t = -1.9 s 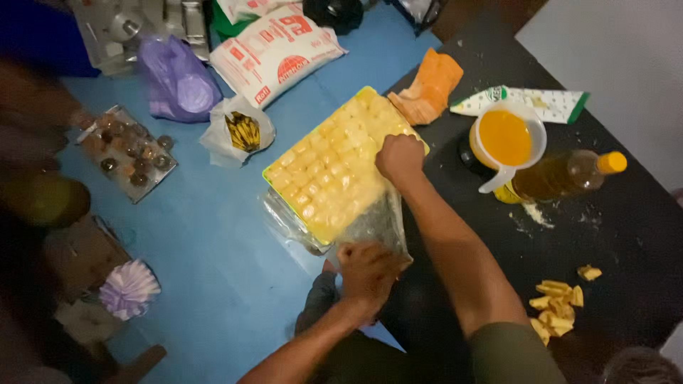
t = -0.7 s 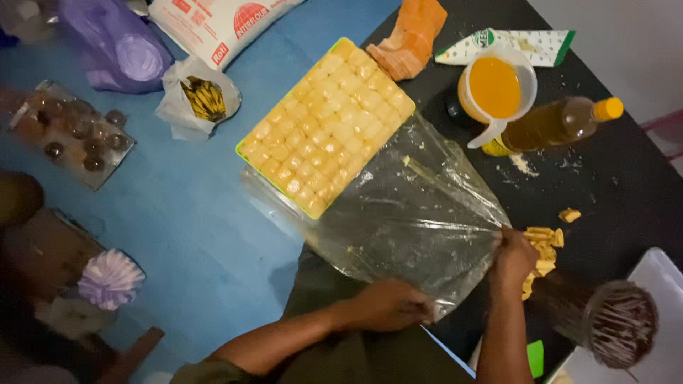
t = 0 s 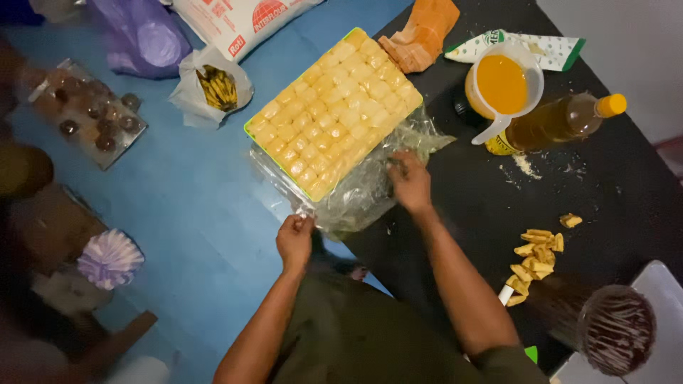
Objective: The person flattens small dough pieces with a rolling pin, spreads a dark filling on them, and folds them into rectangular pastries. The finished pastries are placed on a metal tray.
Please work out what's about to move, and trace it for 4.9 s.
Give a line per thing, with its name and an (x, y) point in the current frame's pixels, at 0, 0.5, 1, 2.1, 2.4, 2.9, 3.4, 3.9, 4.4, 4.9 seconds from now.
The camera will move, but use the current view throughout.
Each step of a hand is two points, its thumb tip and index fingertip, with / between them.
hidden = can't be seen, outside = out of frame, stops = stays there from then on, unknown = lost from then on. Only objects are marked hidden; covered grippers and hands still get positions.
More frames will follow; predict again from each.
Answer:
clear plastic sheet: (368, 187) (364, 191) (362, 191) (370, 186) (367, 180) (372, 170) (367, 175) (363, 166) stops
left hand: (311, 221)/(307, 224) (312, 238)/(307, 242) (296, 228)/(297, 230) (327, 226)/(328, 224) (305, 228)/(308, 228) (331, 226)/(325, 209) (319, 214)/(321, 221) (290, 206)/(290, 203) (313, 223)/(304, 205) (256, 154)/(249, 141)
right hand: (391, 163)/(393, 153) (413, 149)/(422, 136) (396, 150)/(401, 135) (432, 141)/(431, 141) (419, 121)/(426, 117) (429, 151)/(412, 129) (411, 132)/(418, 135) (423, 105)/(429, 97) (416, 135)/(414, 120) (433, 167)/(431, 166)

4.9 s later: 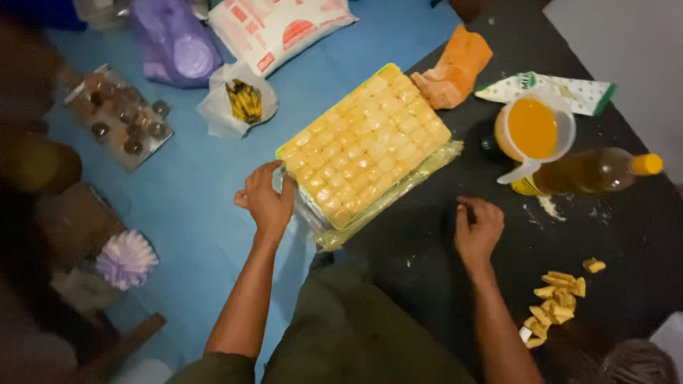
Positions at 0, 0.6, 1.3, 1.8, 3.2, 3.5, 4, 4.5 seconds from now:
piece of pale dough: hidden (440, 137) (441, 133) (439, 133) (443, 141) (448, 143) (462, 156) (468, 207)
left hand: (287, 178)/(281, 166) (372, 125)/(371, 110) (391, 112)/(392, 99) (391, 114)/(394, 102) (396, 118)/(400, 107) (402, 126)/(405, 118) (434, 170)/(435, 164) (457, 205)/(462, 199)
right hand: (460, 203)/(459, 201) (441, 157)/(450, 146) (441, 148)/(445, 138) (438, 147)/(444, 137) (446, 149)/(451, 138) (460, 149)/(463, 144) (470, 169)/(481, 162) (466, 218)/(479, 209)

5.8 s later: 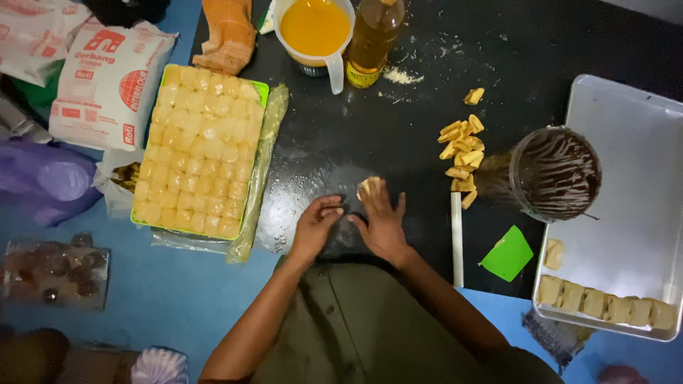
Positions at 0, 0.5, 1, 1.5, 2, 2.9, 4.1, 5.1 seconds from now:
white rolling pin: (457, 239) (456, 223) (389, 205) (385, 184) (413, 193) (389, 196) (382, 189) (374, 210)
left hand: (341, 211)/(336, 197) (383, 222)/(380, 187) (375, 218)/(370, 180) (381, 173)/(375, 141) (368, 180)/(368, 163) (344, 192)/(338, 174) (375, 171)/(375, 144) (359, 230)/(360, 197)
right hand: (349, 218)/(362, 187) (443, 229)/(459, 212) (389, 210)/(381, 196) (391, 190)/(389, 174) (424, 213)/(430, 197) (399, 209)/(402, 195) (391, 199)/(389, 178) (393, 219)/(388, 207)

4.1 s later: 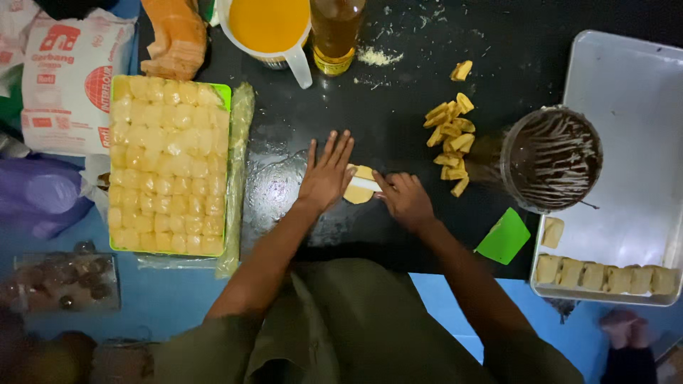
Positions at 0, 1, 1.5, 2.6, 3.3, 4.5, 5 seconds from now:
white rolling pin: (367, 185) (360, 209) (365, 165) (366, 205) (346, 201) (384, 200) (324, 199)
left hand: (356, 171)/(353, 140) (345, 234)/(342, 201) (356, 151)/(347, 118) (394, 229)/(417, 209) (370, 230)/(394, 201) (440, 236)/(470, 214) (347, 220)/(367, 192)
right hand: (376, 197)/(372, 175) (381, 216)/(374, 205) (380, 174)/(372, 157) (356, 243)/(376, 228) (331, 241)/(351, 230) (372, 233)/(380, 234) (311, 240)/(331, 222)

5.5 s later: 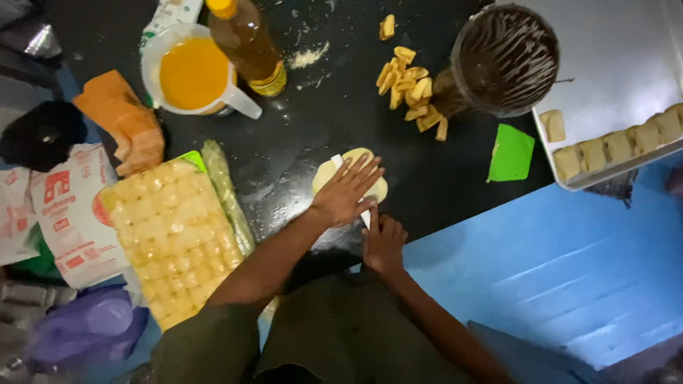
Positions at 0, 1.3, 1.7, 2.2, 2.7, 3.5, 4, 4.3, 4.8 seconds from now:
white rolling pin: (354, 194) (444, 159) stops
metal spoon: (563, 81) (525, 66) (517, 63) (512, 57) (511, 56) (484, 110) (376, 180) (371, 178) (386, 164)
left hand: (378, 202)/(383, 169) (296, 243)/(290, 232) (279, 253)/(275, 242) (278, 252)/(276, 241) (279, 244)/(280, 233) (282, 244)/(282, 233) (283, 249)/(279, 240) stops
right hand: (364, 232)/(375, 207) (489, 74)/(490, 80) (480, 74)/(489, 80) (485, 66)/(472, 66) (512, 49)/(504, 52) (486, 111)/(482, 104) (381, 182)/(379, 181) (379, 183)/(370, 176) (396, 168)/(390, 159)

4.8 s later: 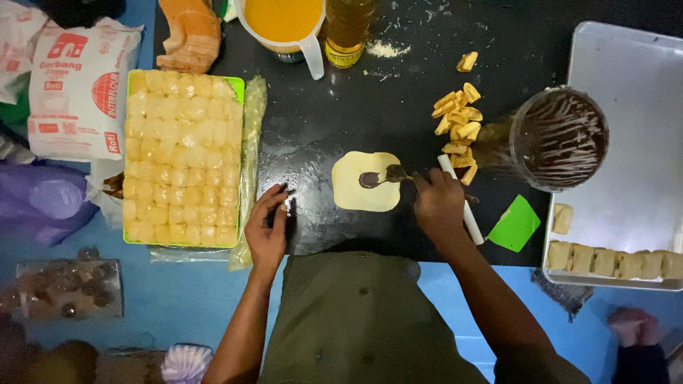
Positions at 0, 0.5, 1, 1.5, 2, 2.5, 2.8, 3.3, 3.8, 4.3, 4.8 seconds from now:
metal spoon: (413, 179) (558, 165) hidden hidden hidden hidden hidden hidden hidden hidden hidden
yellow banana piece: hidden hidden hidden (451, 109) (364, 176) (362, 180) (366, 180) (366, 180) (366, 180) hidden hidden
left hand: (284, 207)/(286, 196) (288, 203)/(294, 193) (299, 203)/(302, 193) (281, 207)/(283, 196) (291, 203)/(294, 192) (301, 202)/(305, 189) (338, 174)/(341, 166) (351, 158)/(346, 157) (354, 169)/(353, 162) (346, 199)/(350, 186) (346, 202)/(345, 187)
right hand: (418, 187)/(416, 177) (571, 190)/(568, 162) (452, 134)/(453, 117) (449, 126)/(450, 108) (363, 180)/(363, 174) (366, 181)/(363, 179) (384, 162)/(384, 158) (385, 158)/(390, 162) (385, 164)/(384, 166) (388, 192)/(385, 186) (390, 200)/(391, 189)

